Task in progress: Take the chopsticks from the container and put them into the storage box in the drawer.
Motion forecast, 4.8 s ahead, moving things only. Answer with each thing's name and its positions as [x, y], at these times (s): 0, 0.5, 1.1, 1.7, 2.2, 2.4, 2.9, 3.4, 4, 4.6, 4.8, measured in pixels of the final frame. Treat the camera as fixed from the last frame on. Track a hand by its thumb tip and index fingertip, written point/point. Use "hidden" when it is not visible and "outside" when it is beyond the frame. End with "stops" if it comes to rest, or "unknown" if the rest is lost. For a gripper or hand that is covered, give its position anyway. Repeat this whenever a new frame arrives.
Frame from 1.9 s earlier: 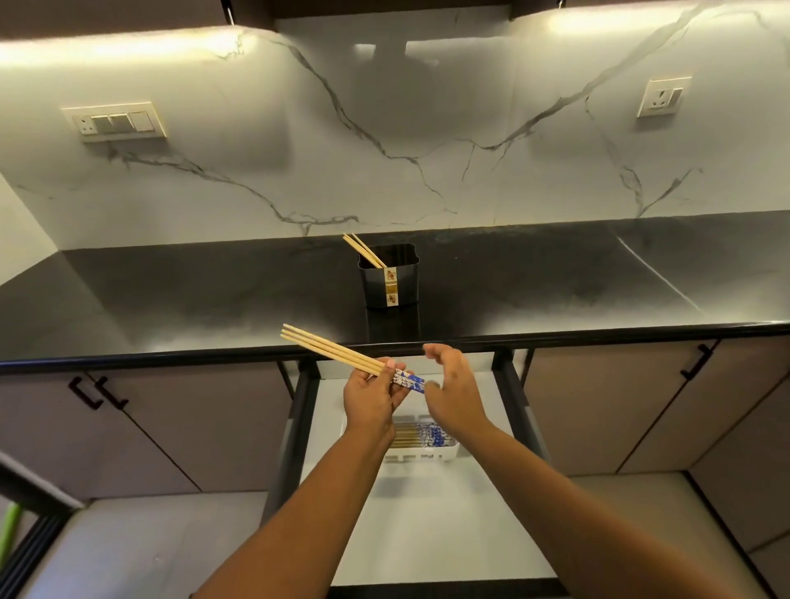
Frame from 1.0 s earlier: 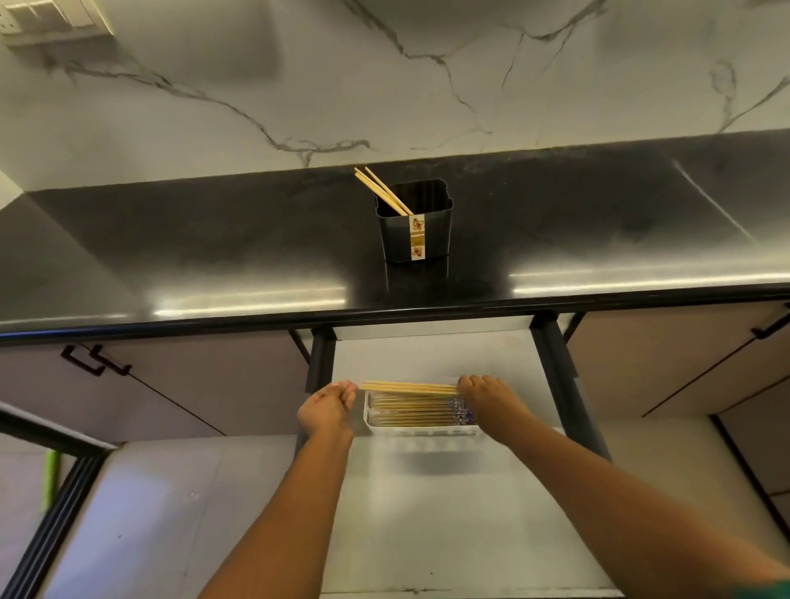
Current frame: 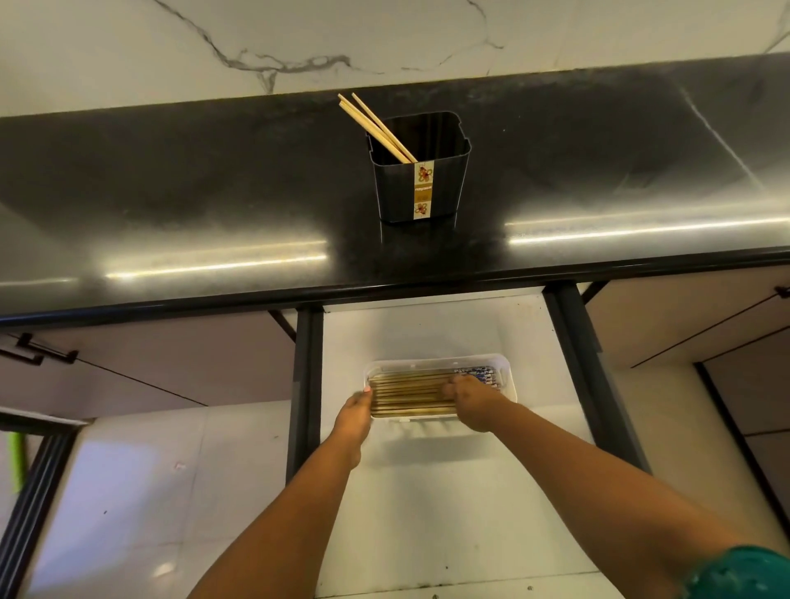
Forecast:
bunch of wooden chopsticks with blue-patterned ends: [390, 143] [390, 143] [390, 143] [381, 132] [391, 110] [414, 41] [484, 191] [558, 388] [504, 386] [510, 364] [521, 344]
left hand: [365, 390]/[369, 397] [364, 384]/[356, 385] [384, 198]/[390, 216] [351, 142]/[340, 121] [344, 162]/[340, 148] [355, 142]/[354, 132] [455, 207]/[465, 245] [565, 429]/[570, 433] [520, 381]/[517, 351] [568, 378]/[558, 348] [585, 370]/[565, 338]
right hand: [459, 398]/[439, 388] [459, 387]/[441, 374] [404, 188]/[411, 190] [389, 151]/[395, 143] [393, 127]/[395, 126] [410, 39]/[404, 43] [476, 184]/[458, 186] [548, 353]/[527, 350] [641, 337]/[597, 336] [700, 355]/[619, 330] [665, 341]/[626, 334]

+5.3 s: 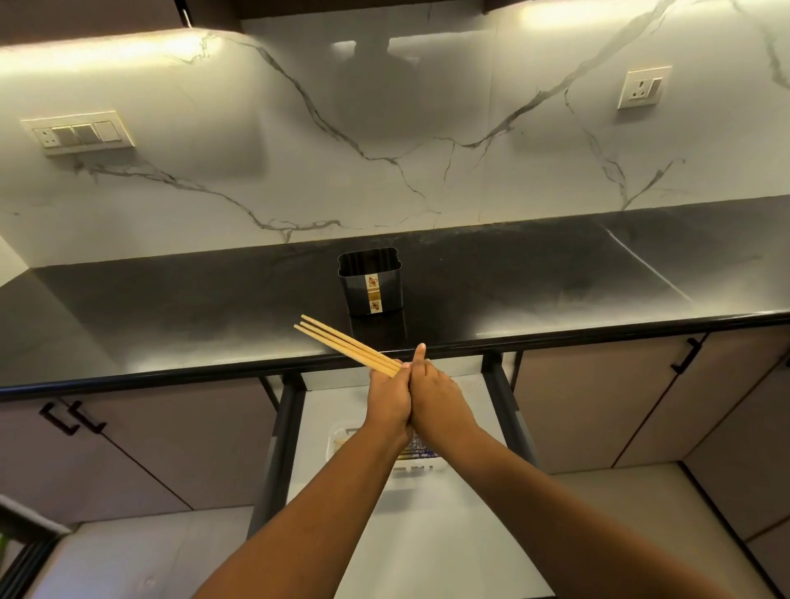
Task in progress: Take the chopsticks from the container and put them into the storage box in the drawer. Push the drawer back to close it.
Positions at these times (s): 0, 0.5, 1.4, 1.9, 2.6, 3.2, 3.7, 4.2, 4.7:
bunch of wooden chopsticks with blue-patterned ends: [368, 357] [377, 412] [381, 446] hidden hidden hidden hidden hidden hidden
white-lined kitchen drawer with black handle: [405, 500] [405, 500] [405, 500] [405, 500] [405, 500] [405, 500] [411, 469] [406, 416] [401, 408]
left hand: [407, 364]/[407, 362] [314, 408]/[317, 403] [332, 454]/[335, 449] [333, 450]/[331, 446] [336, 481]/[332, 476] outside/[338, 595] outside/[302, 597] [315, 497]/[320, 435] [343, 431]/[321, 390]
right hand: [399, 393]/[414, 346] [418, 424]/[421, 414] [423, 443]/[416, 430] [439, 435]/[446, 424] [446, 464]/[461, 451] outside/[438, 565] outside/[464, 594] [413, 489]/[434, 434] [414, 409]/[434, 382]

